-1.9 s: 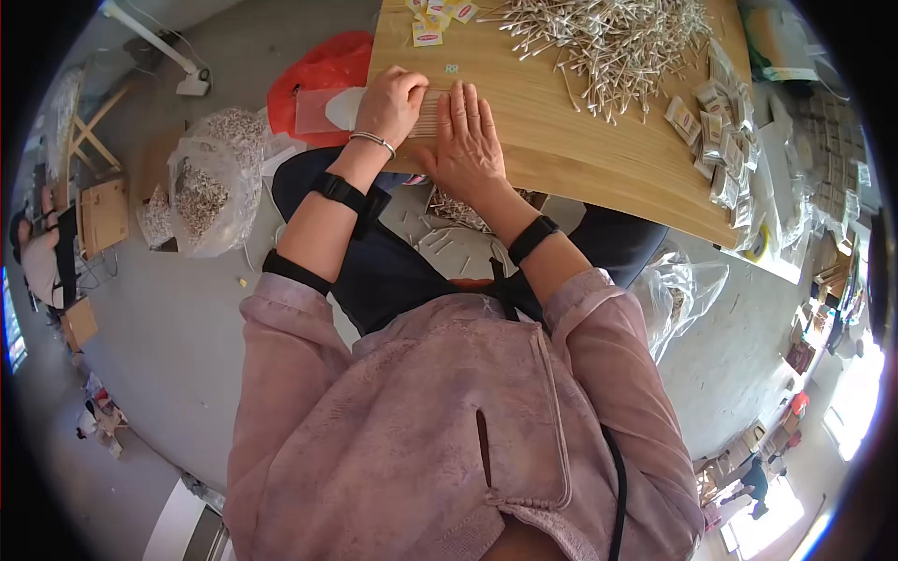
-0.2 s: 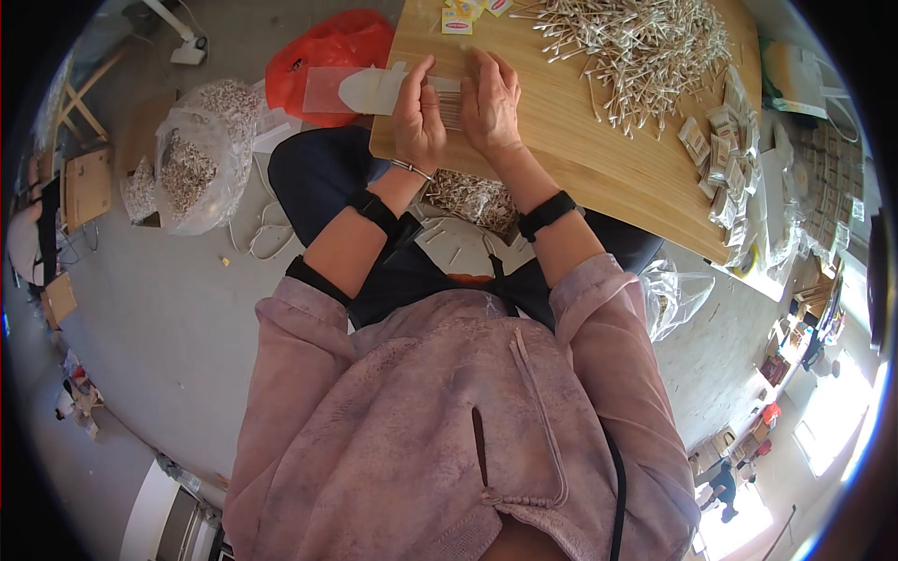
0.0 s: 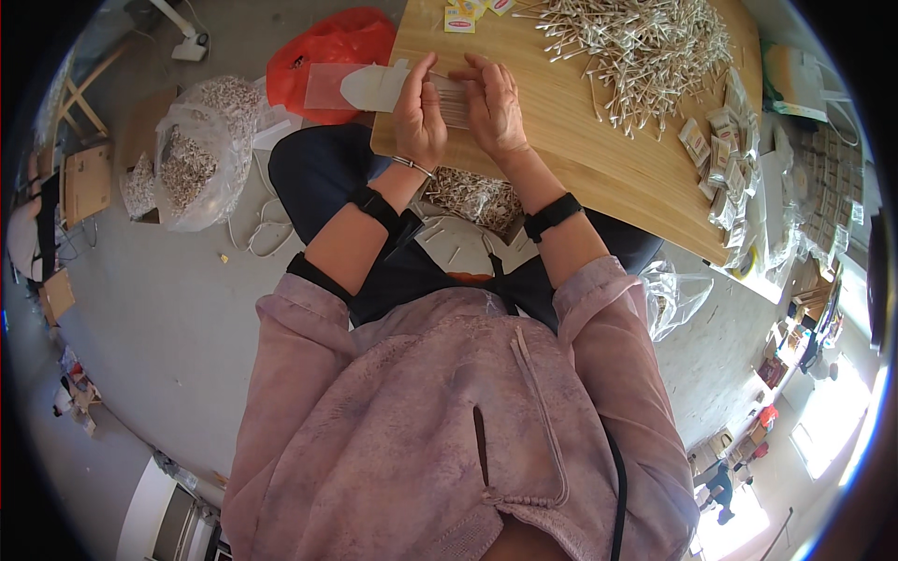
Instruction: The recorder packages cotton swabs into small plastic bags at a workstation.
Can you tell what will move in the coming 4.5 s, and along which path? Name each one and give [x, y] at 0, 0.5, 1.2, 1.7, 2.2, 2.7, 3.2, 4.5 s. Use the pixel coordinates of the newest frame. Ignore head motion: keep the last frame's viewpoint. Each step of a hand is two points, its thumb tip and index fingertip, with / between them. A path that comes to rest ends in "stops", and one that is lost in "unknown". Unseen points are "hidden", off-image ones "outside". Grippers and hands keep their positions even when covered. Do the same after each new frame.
left hand: [430, 84]/[432, 58] [422, 80]/[426, 55] [431, 74]/[441, 51] stops
right hand: [471, 84]/[469, 57] [454, 131]/[477, 83] [437, 136]/[455, 83] [432, 139]/[445, 83] [430, 143]/[441, 87] [433, 147]/[432, 95] [462, 106]/[465, 66] [425, 174]/[448, 115]

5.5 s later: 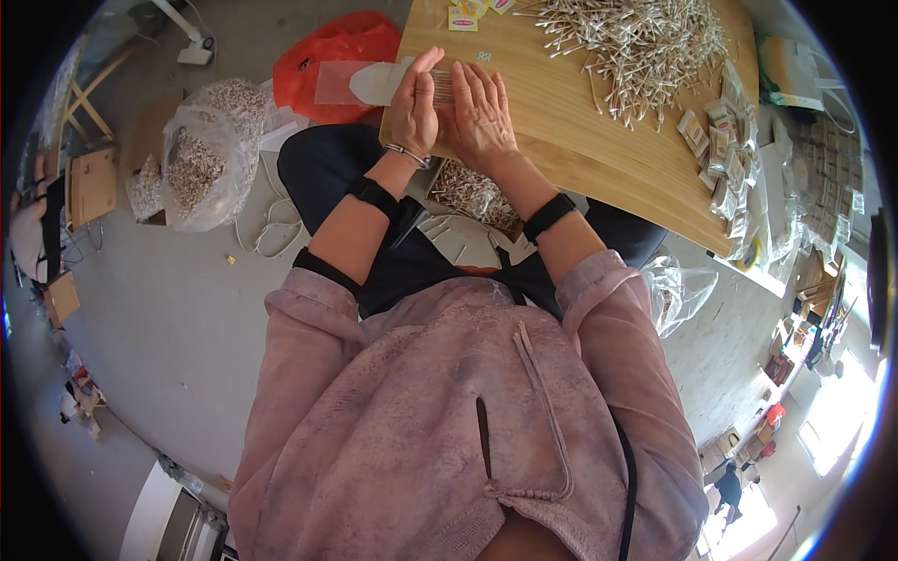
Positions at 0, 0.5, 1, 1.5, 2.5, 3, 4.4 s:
left hand: [427, 72]/[435, 49] [427, 72]/[438, 52] [418, 72]/[432, 55] [418, 71]/[431, 52] [427, 88]/[438, 63] [432, 101]/[438, 80] [417, 74]/[419, 48]
right hand: [442, 109]/[459, 64] [484, 71]/[479, 51] [449, 105]/[474, 62] [433, 119]/[455, 73] stops

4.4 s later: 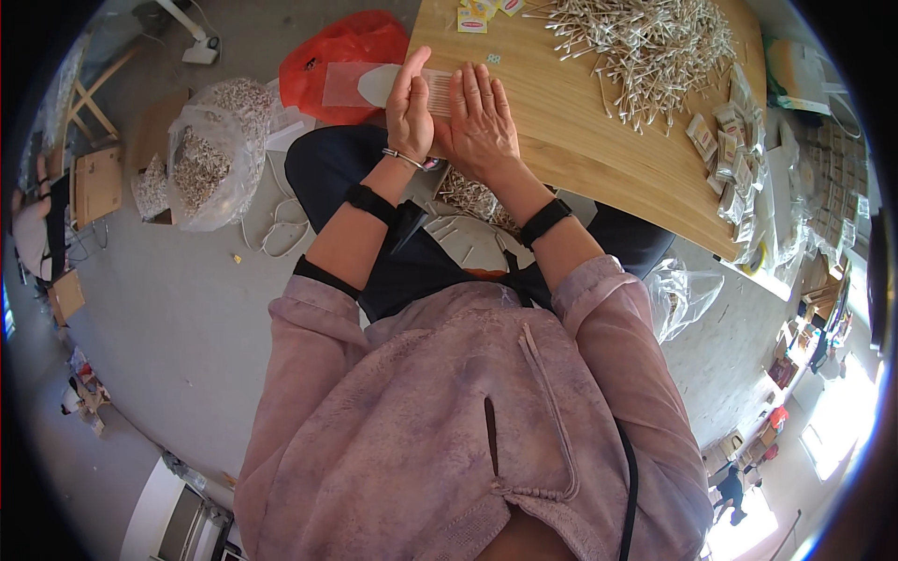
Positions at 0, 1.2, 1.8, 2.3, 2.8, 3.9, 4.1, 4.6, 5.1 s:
left hand: [429, 77]/[432, 50] [442, 129]/[441, 105] [443, 130]/[442, 106] [443, 125]/[441, 96] [444, 120]/[443, 95] [448, 112]/[444, 83] [449, 111]/[445, 80] [446, 105]/[446, 71] [447, 104]/[448, 75]

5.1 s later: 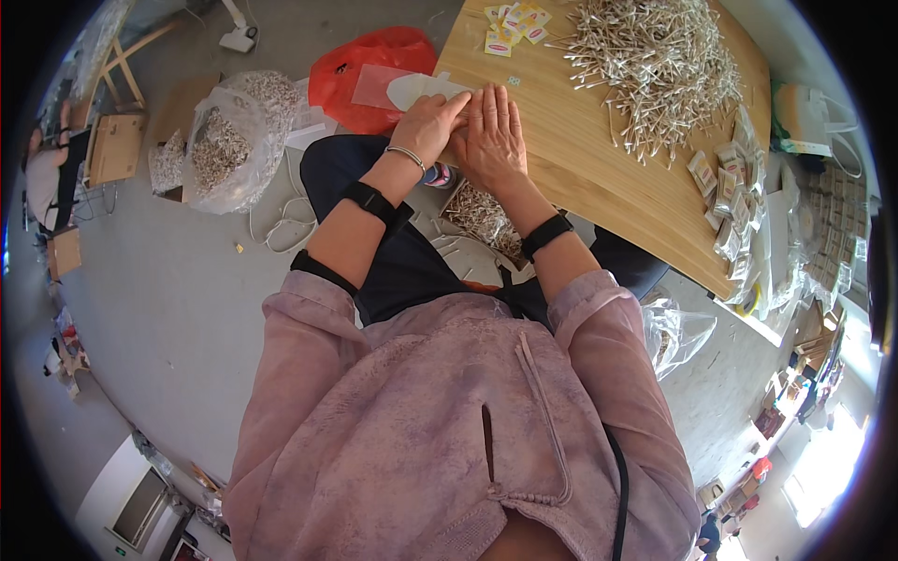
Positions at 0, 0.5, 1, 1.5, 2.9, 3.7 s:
aligned bundle of cotton swabs: [463, 101] [453, 107] [434, 103] [416, 99] [421, 96] [426, 103]
left hand: [462, 121]/[467, 94] [384, 83]/[351, 78] [392, 87]/[404, 89] [393, 90]/[410, 89] [405, 79]/[413, 79] [405, 83]/[411, 83]

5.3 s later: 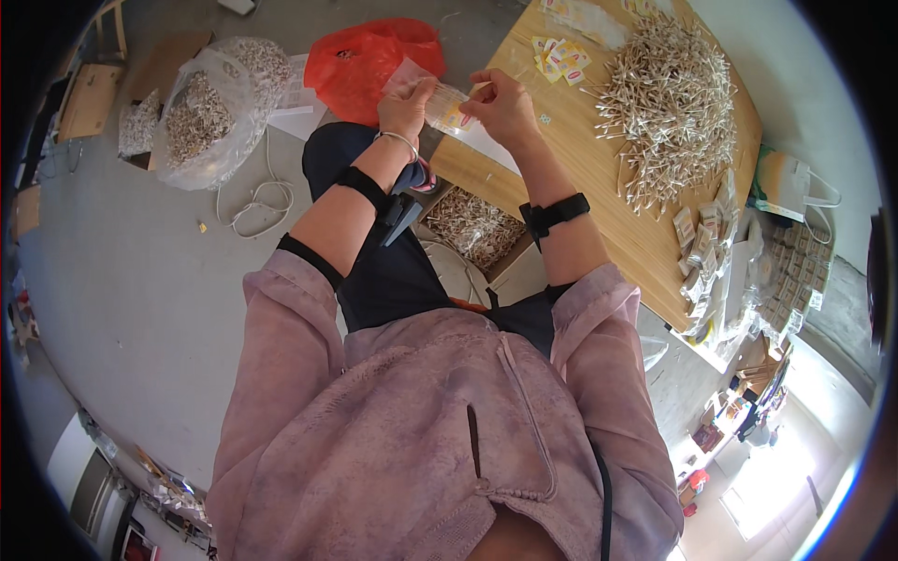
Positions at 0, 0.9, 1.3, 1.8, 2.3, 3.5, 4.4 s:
small clear plastic bag: [415, 86] [416, 86] [411, 87] [392, 82] [420, 88] stops
yellow paper label: [455, 112] [446, 108] [435, 103] stops
loose handful of cotton swabs: hidden hidden hidden hidden [639, 166] [580, 144] [580, 144]
left hand: [433, 80]/[435, 82] [432, 81]/[435, 82] [428, 81]/[431, 82] [415, 81]/[417, 76] [438, 86]/[423, 47] [511, 153]/[531, 124] [513, 168]/[521, 149]
right hand: [463, 110]/[472, 84] [461, 107]/[471, 76] [453, 110]/[458, 74] [422, 112]/[431, 79] [603, 156]/[633, 153] [536, 200]/[542, 185] [550, 173]/[548, 162]

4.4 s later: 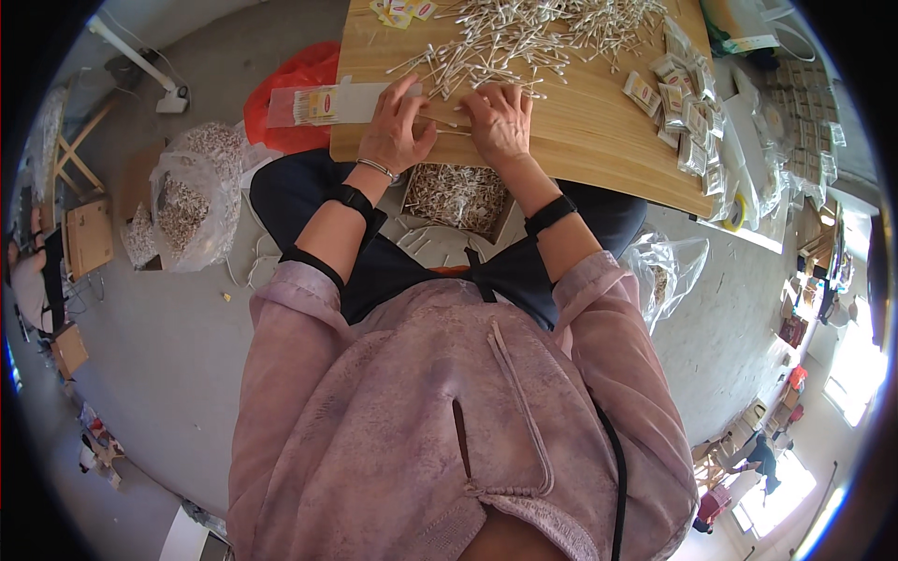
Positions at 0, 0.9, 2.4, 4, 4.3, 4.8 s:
right hand: [471, 110]/[463, 101] [461, 97]/[457, 88] [522, 96]/[520, 88] [480, 114]/[492, 110] [488, 115]/[493, 108] [514, 83]/[522, 81]

